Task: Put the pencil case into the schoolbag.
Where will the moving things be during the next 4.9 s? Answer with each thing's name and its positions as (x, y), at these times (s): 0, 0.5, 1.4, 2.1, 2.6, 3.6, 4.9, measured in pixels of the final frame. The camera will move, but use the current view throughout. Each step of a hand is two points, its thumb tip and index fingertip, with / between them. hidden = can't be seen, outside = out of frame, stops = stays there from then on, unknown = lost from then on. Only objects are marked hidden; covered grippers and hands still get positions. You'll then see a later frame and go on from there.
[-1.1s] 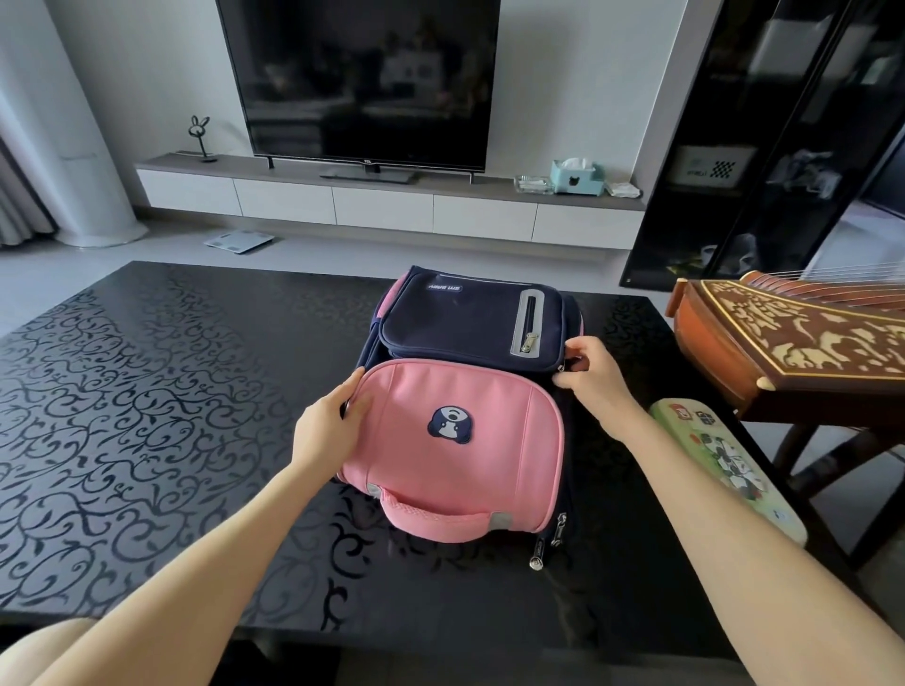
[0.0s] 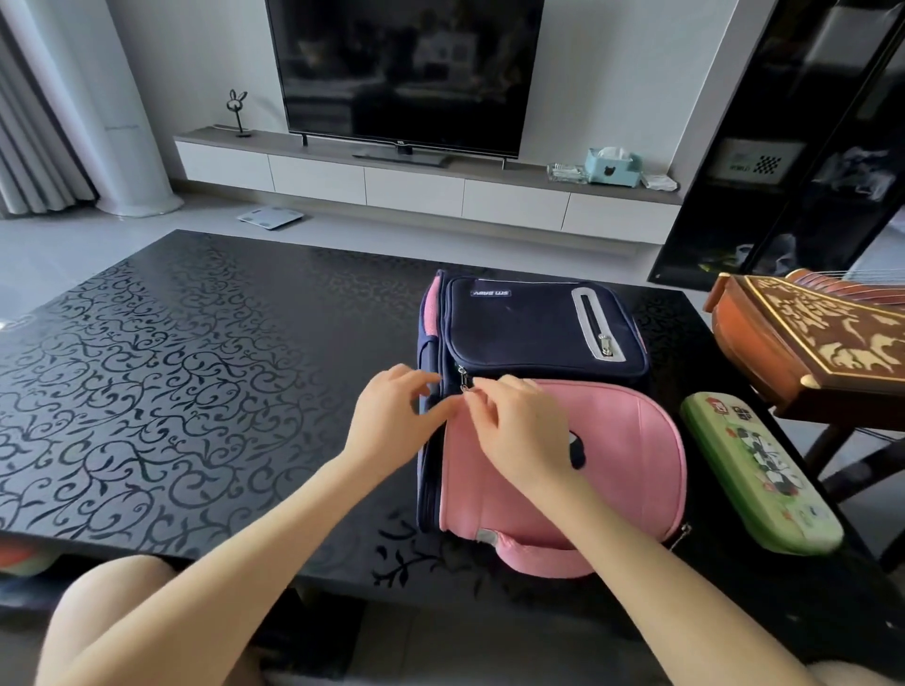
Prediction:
green cartoon pencil case: (761, 471) (761, 471) (749, 461) (689, 407) (534, 365) (585, 369) (521, 366)
left hand: (460, 397)/(441, 381) (444, 372)/(432, 402) (522, 387)/(507, 354) (524, 280)/(491, 310) (520, 291)/(497, 310) (605, 372)/(607, 335) (445, 331)/(465, 309)
right hand: (477, 390)/(481, 398) (537, 392)/(548, 372) (705, 476)/(775, 450) (713, 488)/(729, 397) (563, 417)/(565, 361) (617, 384)/(654, 357) (518, 377)/(520, 328)

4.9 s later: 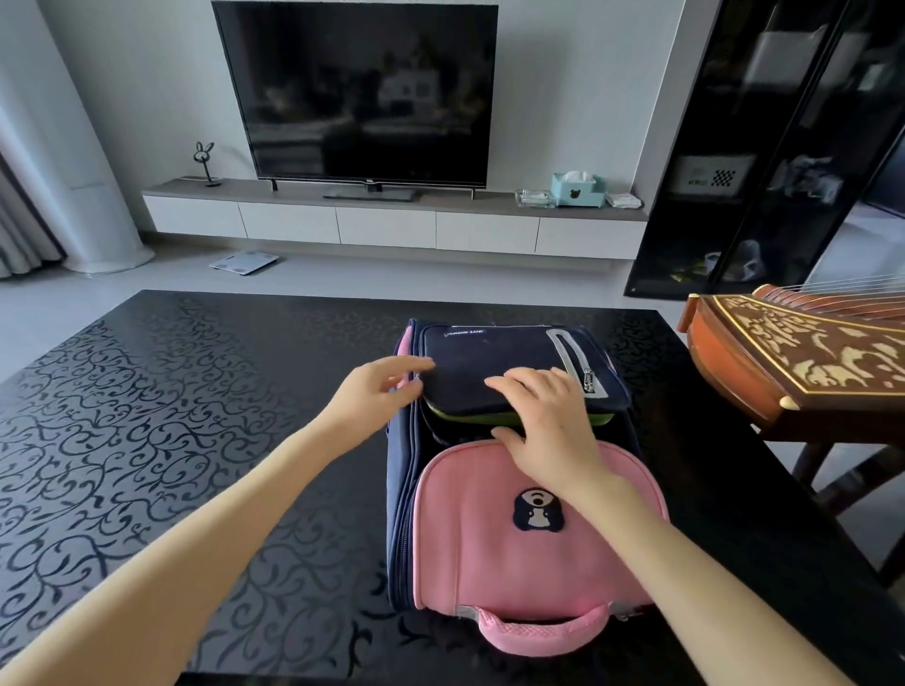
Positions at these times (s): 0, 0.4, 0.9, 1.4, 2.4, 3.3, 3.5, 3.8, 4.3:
pink and navy schoolbag: (520, 470) (515, 466) (518, 469) (525, 476) (531, 470) (572, 433) (592, 392) (624, 348) (656, 328)
left hand: (416, 389)/(436, 364) (399, 385)/(407, 389) (425, 432)/(419, 457) (411, 424)/(408, 453) (372, 446)/(442, 419) (538, 372)/(526, 372) (513, 424)/(524, 338) (549, 399)/(540, 328) (581, 375)/(577, 322)
right hand: (496, 429)/(493, 380) (519, 419)/(512, 402) (516, 438)/(511, 412) (437, 431)/(448, 446) (640, 404)/(658, 414) (615, 510)/(643, 489) (692, 421)/(691, 403) (749, 343)/(725, 320) (760, 316)/(755, 299)

